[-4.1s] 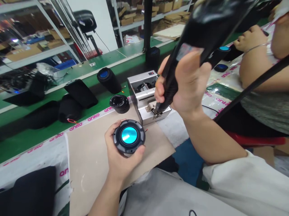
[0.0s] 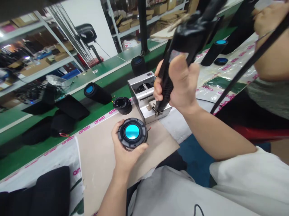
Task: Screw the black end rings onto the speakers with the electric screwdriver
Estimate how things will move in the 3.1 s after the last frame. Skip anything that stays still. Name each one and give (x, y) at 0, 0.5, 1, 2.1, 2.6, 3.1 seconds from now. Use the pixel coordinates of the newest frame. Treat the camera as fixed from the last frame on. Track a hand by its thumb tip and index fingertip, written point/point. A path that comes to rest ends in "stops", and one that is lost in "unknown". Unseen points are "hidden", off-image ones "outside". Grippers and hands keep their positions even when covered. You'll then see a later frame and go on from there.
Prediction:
black electric screwdriver: (176, 60) (188, 51) hidden hidden hidden hidden
left hand: (148, 142)/(122, 122) (152, 148)/(123, 121) (149, 137)/(124, 119) (150, 138)/(124, 119) (149, 137)/(129, 121) (151, 141)/(123, 120)

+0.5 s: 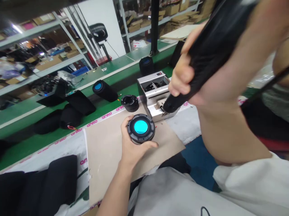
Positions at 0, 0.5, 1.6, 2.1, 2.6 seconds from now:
black electric screwdriver: (210, 51) (201, 37) hidden hidden (233, 37)
left hand: (159, 144)/(131, 118) (156, 135)/(132, 116) (158, 136)/(132, 115) (156, 134)/(136, 118) (158, 138)/(132, 116)

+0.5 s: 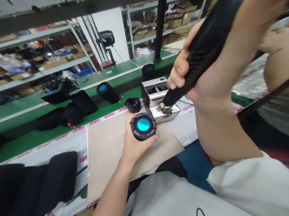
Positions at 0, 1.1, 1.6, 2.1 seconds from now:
black electric screwdriver: (203, 51) hidden hidden (227, 53)

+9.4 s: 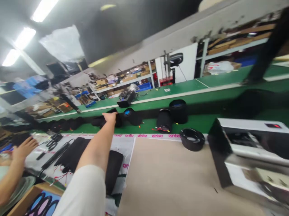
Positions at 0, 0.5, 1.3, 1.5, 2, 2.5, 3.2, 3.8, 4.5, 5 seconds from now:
black electric screwdriver: hidden outside (200, 152) (199, 151) (203, 179) (207, 170) (185, 163) (191, 158) (193, 156) (160, 182)
black cylindrical speaker with blue end: (115, 118) (116, 120) (160, 181) (157, 183) (158, 187) (156, 185) (159, 185) (157, 189) (155, 189) (155, 193)
black end ring: (192, 136) (192, 136) (192, 147) (192, 150) (192, 158) (194, 167) (191, 165) (188, 164) (186, 161) (156, 195)
black end ring: (193, 141) (193, 141) hidden hidden hidden (189, 174) (187, 174) (185, 173) stops
black end ring: (193, 145) (193, 145) hidden hidden hidden (188, 178) (178, 172) (168, 167) stops

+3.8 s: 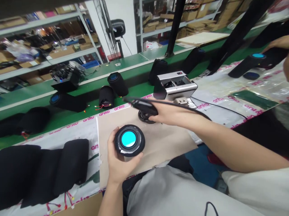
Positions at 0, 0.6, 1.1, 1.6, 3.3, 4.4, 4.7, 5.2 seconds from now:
black electric screwdriver: (147, 109) (148, 108) (130, 132) (164, 100) hidden (145, 126) (142, 125) (136, 125)
black end ring: (146, 115) (145, 114) (128, 145) (145, 111) (136, 143) (133, 141) stops
left hand: (141, 150)/(117, 128) (145, 152)/(115, 129) (130, 161)/(121, 132) (138, 153)/(115, 128) (144, 165)/(128, 124) (144, 175)/(120, 125) (126, 149)/(122, 126) (146, 160)/(121, 128)
right hand: (152, 117)/(147, 106) (149, 119)/(149, 104) (139, 143)/(117, 135) (149, 128)/(143, 99) unknown

